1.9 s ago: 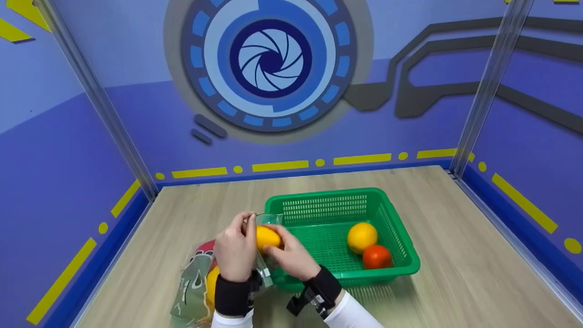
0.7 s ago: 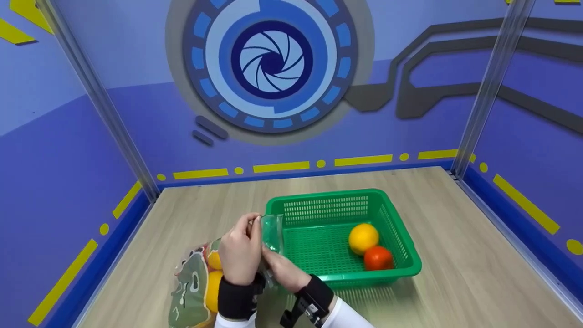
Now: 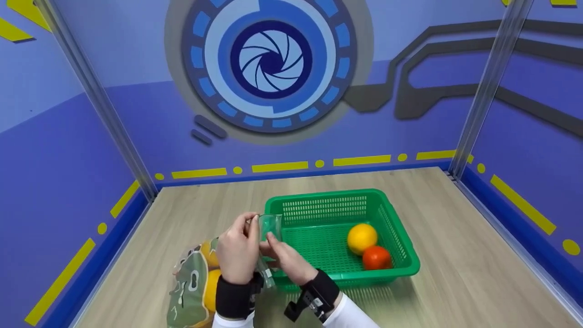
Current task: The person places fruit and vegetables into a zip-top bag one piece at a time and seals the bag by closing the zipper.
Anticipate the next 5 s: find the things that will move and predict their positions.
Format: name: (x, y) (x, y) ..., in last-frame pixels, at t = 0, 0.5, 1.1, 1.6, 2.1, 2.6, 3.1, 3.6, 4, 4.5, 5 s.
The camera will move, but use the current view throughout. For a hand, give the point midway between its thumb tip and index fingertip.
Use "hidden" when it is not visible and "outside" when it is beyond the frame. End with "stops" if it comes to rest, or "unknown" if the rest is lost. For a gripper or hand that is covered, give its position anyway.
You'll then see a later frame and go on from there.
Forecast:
round orange: (362, 239) (362, 239) (362, 239) (362, 239) (350, 238) (348, 231) (348, 219) (338, 212) (309, 226) (273, 247) hidden
right hand: (261, 241) (274, 228) (328, 196) (339, 210) (343, 241) (343, 233) (344, 218) (335, 208) (305, 220) (271, 236) (262, 250)

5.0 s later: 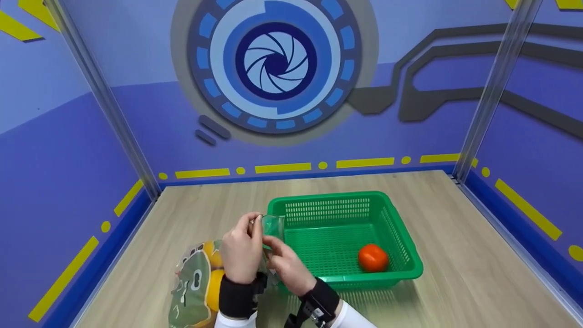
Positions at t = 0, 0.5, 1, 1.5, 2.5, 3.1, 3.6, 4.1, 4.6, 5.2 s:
red tomato: (373, 258) (373, 258) (373, 258) (373, 258) (373, 258) (373, 258) (364, 264) (365, 264) (352, 250) (335, 225)
right hand: (265, 251) (258, 264) (264, 259) (269, 252) (337, 204) (348, 237) (359, 260) (363, 259) (353, 250) (338, 221)

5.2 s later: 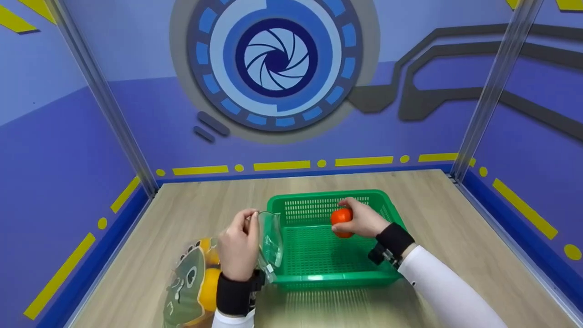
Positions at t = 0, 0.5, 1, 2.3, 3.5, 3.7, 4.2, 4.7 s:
clear printed zip-top bag: (210, 274) (210, 275) (211, 275) (213, 273) (210, 273) (218, 268) (223, 236) (222, 230)
red tomato: (343, 222) (319, 217) (287, 231) hidden hidden hidden (213, 211) (209, 209)
left hand: (260, 217) (260, 216) (261, 216) (259, 216) (253, 215) (245, 207) (194, 179) (174, 179)
right hand: (338, 219) (314, 210) (289, 220) (274, 244) (273, 252) (271, 242) (253, 198) (238, 179)

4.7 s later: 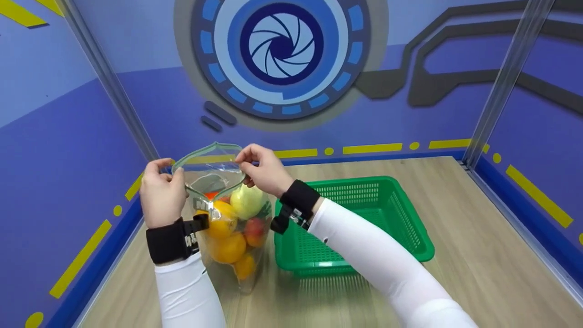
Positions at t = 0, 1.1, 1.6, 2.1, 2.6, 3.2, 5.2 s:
clear printed zip-top bag: (228, 217) (228, 222) (231, 225) (231, 225) (233, 225) (242, 231) (206, 236)
left hand: (181, 168) (222, 216) (216, 216) (218, 217) (220, 220) (221, 222) (251, 197)
right hand: (243, 167) (249, 169) (231, 188) (212, 216) (221, 203) (251, 176) (241, 214)

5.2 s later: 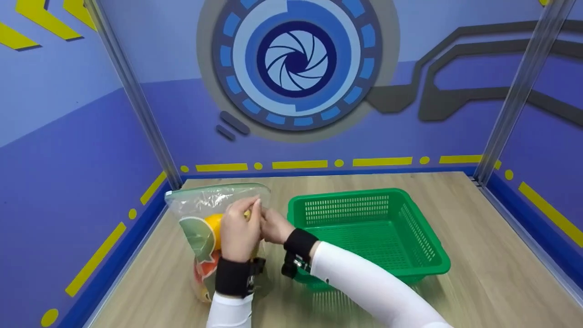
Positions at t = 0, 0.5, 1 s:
clear printed zip-top bag: (219, 240) (239, 229) (241, 231)
left hand: (263, 203) (252, 223) (266, 219)

